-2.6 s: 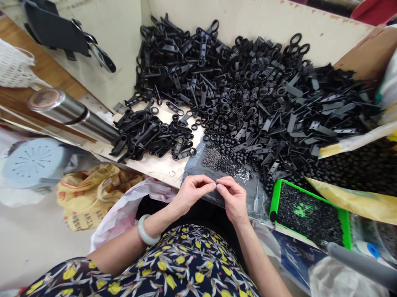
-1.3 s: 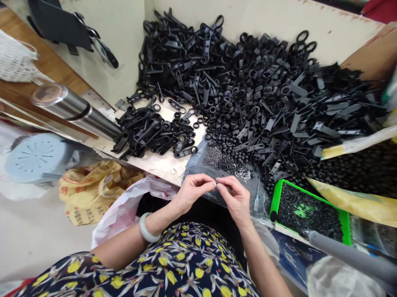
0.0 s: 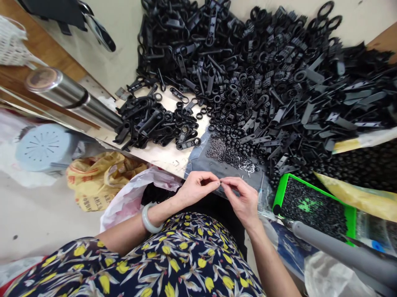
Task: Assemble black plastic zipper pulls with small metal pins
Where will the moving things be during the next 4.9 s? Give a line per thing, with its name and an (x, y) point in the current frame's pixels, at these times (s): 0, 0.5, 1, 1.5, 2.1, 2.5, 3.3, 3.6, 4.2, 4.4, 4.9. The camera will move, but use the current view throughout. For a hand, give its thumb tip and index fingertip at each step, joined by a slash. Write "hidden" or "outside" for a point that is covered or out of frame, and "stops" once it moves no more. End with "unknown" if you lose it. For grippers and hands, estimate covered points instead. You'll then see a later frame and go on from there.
black plastic pull body with ring end: (189, 144) (189, 144) (189, 144) (191, 140) (221, 179) (219, 182) (216, 181) stops
left hand: (220, 184)/(220, 187) (224, 181)/(223, 185) (223, 180)/(223, 185) (192, 146)/(191, 141) (228, 178)/(226, 175) (228, 185)/(228, 180) (220, 188)/(225, 182) stops
right hand: (224, 186)/(221, 184) (226, 186)/(223, 182) (224, 182)/(222, 179) (224, 176)/(223, 176) (229, 184)/(227, 183) (226, 185)/(223, 182) (224, 187)/(220, 184) (223, 187)/(220, 184) (223, 186)/(220, 183) (222, 186)/(220, 183) (223, 184)/(224, 188)

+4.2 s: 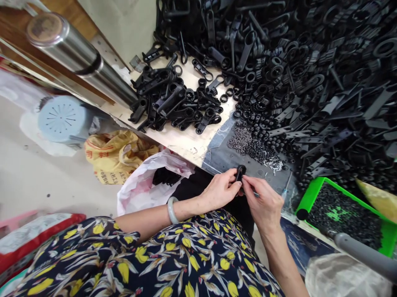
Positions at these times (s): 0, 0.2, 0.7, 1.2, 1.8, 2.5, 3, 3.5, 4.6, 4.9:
small clear-handled screwdriver: (285, 190) (285, 190) (285, 190) (285, 190) (285, 190) (285, 190) (285, 190) hidden (289, 196) (262, 201)
left hand: (241, 185)/(248, 175) (240, 186)/(246, 176) (241, 187)/(244, 176) (242, 193)/(243, 178) (241, 192)/(244, 176) (243, 194)/(241, 180) (241, 193)/(243, 179) (240, 191)/(244, 178) (240, 187)/(243, 170) (243, 187)/(245, 173)
right hand: (246, 182)/(242, 178) (245, 182)/(242, 179) (244, 180)/(245, 184) (244, 186)/(238, 184) (243, 179)/(243, 181) (241, 183)/(238, 181) (242, 183)/(239, 180) (243, 178)/(242, 178) (292, 188)/(290, 193) (264, 187)/(257, 178)

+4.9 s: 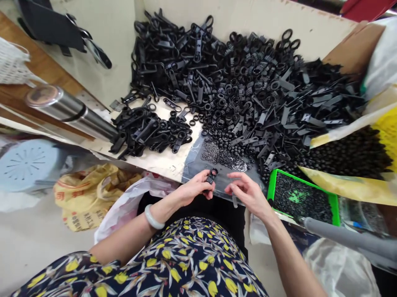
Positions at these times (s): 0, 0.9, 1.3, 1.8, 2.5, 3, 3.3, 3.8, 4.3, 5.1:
small clear-handled screwdriver: (234, 198) (222, 184) (222, 184) (222, 183) hidden hidden hidden hidden (216, 180) (214, 179)
left hand: (215, 188)/(217, 177) (219, 182)/(218, 177) (217, 183)/(218, 177) (215, 183)/(218, 177) (215, 182)/(217, 179) (214, 182)/(218, 179) (214, 182)/(216, 173) (208, 180)/(210, 173) (208, 179)/(211, 174) (210, 177)/(210, 174)
right hand: (232, 185)/(227, 179) (220, 182)/(216, 183) (221, 182)/(217, 183) (220, 181)/(217, 183) (222, 182)/(218, 181) (225, 182)/(223, 185) (222, 181)/(219, 183) (220, 186)/(215, 184) (221, 183)/(214, 180) (217, 179)/(210, 180)

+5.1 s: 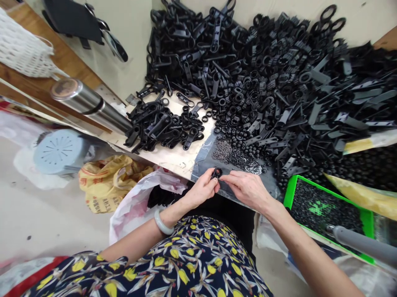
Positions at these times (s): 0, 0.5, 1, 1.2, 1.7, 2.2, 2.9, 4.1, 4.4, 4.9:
right hand: (228, 180)/(220, 180) (227, 181)/(220, 182) (227, 181)/(219, 181) (227, 181)/(219, 181) (230, 183)/(223, 183) (232, 182)/(225, 182) (232, 181)/(227, 183) (233, 180)/(227, 183) (232, 182)/(228, 185) (227, 182)/(224, 183)

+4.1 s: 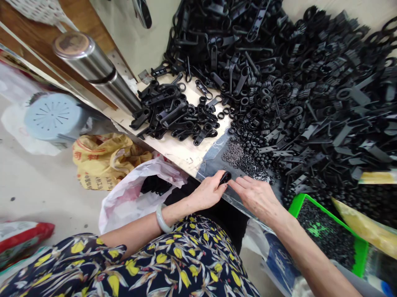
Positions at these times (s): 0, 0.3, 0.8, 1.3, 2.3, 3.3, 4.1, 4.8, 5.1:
black plastic pull body with ring end: (225, 178) (224, 178) (222, 176) (221, 177) (229, 179) (239, 174) (249, 171) (254, 179) (254, 179)
left hand: (226, 186)/(230, 178) (226, 185)/(228, 178) (227, 184)/(225, 178) (223, 184)/(223, 180) (236, 182)/(235, 174) (247, 179)/(248, 171) (264, 178)/(254, 164) (262, 183)/(258, 175) (264, 186)/(260, 178)
right hand: (240, 187)/(233, 188) (239, 188)/(234, 191) (234, 189)/(230, 188) (226, 195)/(223, 185) (283, 208)/(285, 185) (296, 153)/(294, 151) (255, 194)/(261, 180) (254, 203)/(258, 190) (251, 204)/(256, 190)

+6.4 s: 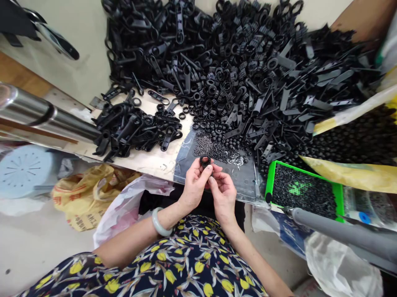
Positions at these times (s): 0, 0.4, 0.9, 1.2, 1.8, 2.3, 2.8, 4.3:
black plastic pull body with ring end: (206, 167) (206, 170) (211, 174) (212, 174) (211, 175) (202, 177) (209, 172) (225, 175)
left hand: (213, 166)/(212, 163) (210, 172)/(212, 168) (213, 177)/(217, 171) (213, 181)/(217, 172) (212, 185)/(220, 174) (206, 186)/(209, 180) (194, 160)/(201, 157) (228, 178)/(229, 176)
right hand: (211, 179)/(213, 177) (211, 181)/(210, 178) (210, 175)/(207, 165) (210, 178)/(207, 166) (206, 181)/(204, 170) (206, 193)/(204, 168) (217, 175)/(215, 171) (235, 172)/(232, 172)

